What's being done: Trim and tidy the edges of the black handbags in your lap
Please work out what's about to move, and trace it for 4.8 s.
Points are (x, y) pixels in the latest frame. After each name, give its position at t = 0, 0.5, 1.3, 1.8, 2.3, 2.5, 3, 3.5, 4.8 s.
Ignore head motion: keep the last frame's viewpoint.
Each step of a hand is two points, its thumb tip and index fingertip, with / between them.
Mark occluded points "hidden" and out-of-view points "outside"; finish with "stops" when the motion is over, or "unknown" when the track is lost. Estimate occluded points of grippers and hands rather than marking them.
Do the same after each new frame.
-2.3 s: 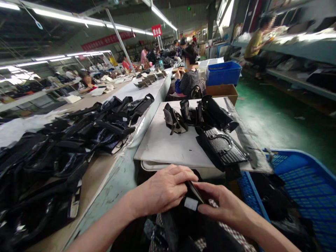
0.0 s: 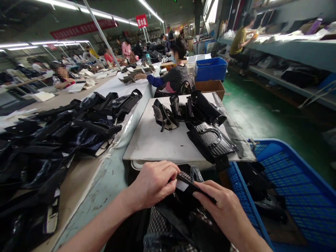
black crocodile-pattern handbag: (190, 213) (187, 216) (184, 216) (182, 208) (180, 205) (180, 205) (178, 206) (179, 208) (181, 209)
left hand: (175, 180)/(174, 184) (176, 179)/(174, 183) (176, 182)/(175, 185) (169, 189)/(170, 177) (169, 176)/(171, 181) (170, 176)/(171, 181) (169, 178)/(168, 185) (170, 176)/(167, 186) (163, 188)/(163, 187)
right hand: (196, 193)/(190, 187) (197, 193)/(190, 193) (186, 183)/(187, 199) (182, 179)/(174, 177) (183, 177)/(171, 173) (183, 176)/(171, 174) (182, 178)/(170, 173) (180, 179)/(170, 173) (173, 174)/(167, 176)

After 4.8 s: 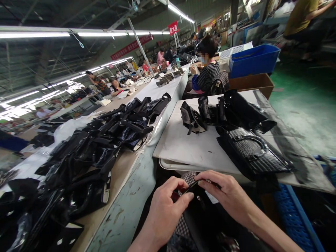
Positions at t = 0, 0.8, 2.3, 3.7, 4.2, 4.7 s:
black crocodile-pattern handbag: (209, 224) (206, 227) (218, 235) (202, 232) (190, 225) (174, 211)
left hand: (190, 194)/(189, 193) (192, 188)/(194, 193) (188, 196)/(196, 203) (158, 244)/(152, 219) (178, 242)/(182, 232) (161, 191)/(169, 187)
right hand: (200, 182)/(194, 182) (201, 183)/(196, 183) (210, 183)/(202, 181) unknown

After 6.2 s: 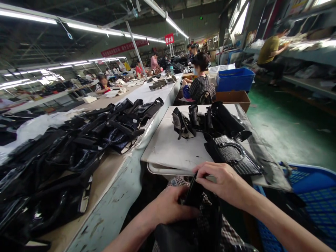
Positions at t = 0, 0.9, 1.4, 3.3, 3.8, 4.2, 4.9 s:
black crocodile-pattern handbag: (201, 217) (201, 225) (207, 231) (213, 235) (200, 241) (208, 244) (221, 233)
left hand: (197, 216)/(198, 204) (195, 188)/(189, 194) unknown
right hand: (199, 179)/(201, 184) (198, 181)/(198, 185) (199, 183)/(199, 188) (213, 179)/(208, 180) unknown

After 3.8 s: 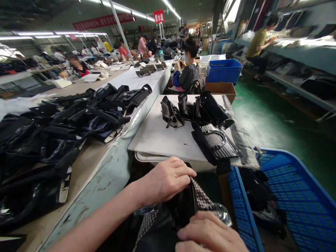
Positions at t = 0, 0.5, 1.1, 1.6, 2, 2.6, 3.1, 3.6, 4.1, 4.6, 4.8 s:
black crocodile-pattern handbag: (180, 213) (187, 216) (199, 206) (197, 206) (196, 200) (196, 204) (194, 203) (192, 201) (193, 202) (193, 208) (192, 210)
left hand: (190, 185)/(189, 188) (192, 180)/(190, 182) (188, 170)/(186, 173) (191, 172)/(189, 175) (189, 175)/(189, 181) (191, 172)/(192, 176) (191, 169)/(189, 174) (192, 169)/(190, 173) (190, 168)/(185, 171) (192, 173)/(189, 177) (193, 176)/(191, 180)

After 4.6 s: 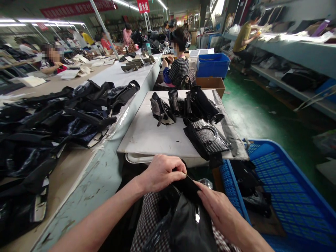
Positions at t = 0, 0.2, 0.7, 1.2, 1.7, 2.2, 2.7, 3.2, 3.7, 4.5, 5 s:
black crocodile-pattern handbag: (186, 211) (186, 214) (180, 213) (177, 210) (177, 207) (177, 207) (179, 206) (178, 210) (180, 205) (182, 203) (184, 203)
left hand: (184, 174)/(181, 179) (185, 177)/(183, 181) (186, 185)/(180, 181) (171, 181)/(173, 176) (172, 176)/(176, 178) (174, 175)/(178, 176) (173, 173)/(176, 174) (172, 176)/(171, 169) (161, 178)/(160, 171) (171, 171)/(174, 172) (173, 175)/(179, 178)
right hand: (201, 195)/(189, 182) (192, 189)/(184, 182) (187, 179)/(178, 169) (183, 179)/(177, 176) (185, 177)/(176, 169) (184, 175)/(177, 169) (180, 171)/(176, 172) (173, 180)/(173, 172) (173, 172)/(168, 173) (178, 170)/(175, 169) (183, 167)/(179, 170)

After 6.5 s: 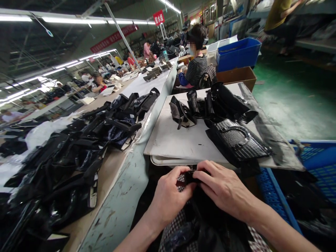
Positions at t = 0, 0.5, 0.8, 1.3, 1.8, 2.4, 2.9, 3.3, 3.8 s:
black crocodile-pattern handbag: (207, 220) (203, 209) (206, 208) (206, 210) (207, 214) (204, 208) stops
left hand: (192, 185)/(193, 171) (187, 184)/(188, 168) (188, 180)/(189, 168) (185, 176)/(185, 166) (181, 179)/(186, 176) (182, 177)/(188, 176) (181, 175)/(186, 181) (182, 177)/(180, 178) (181, 176)/(178, 171)
right hand: (202, 180)/(194, 179) (192, 170)/(193, 174) (195, 171)/(195, 176) (195, 171)/(193, 178) (194, 173)/(190, 178) (191, 172)/(190, 178) stops

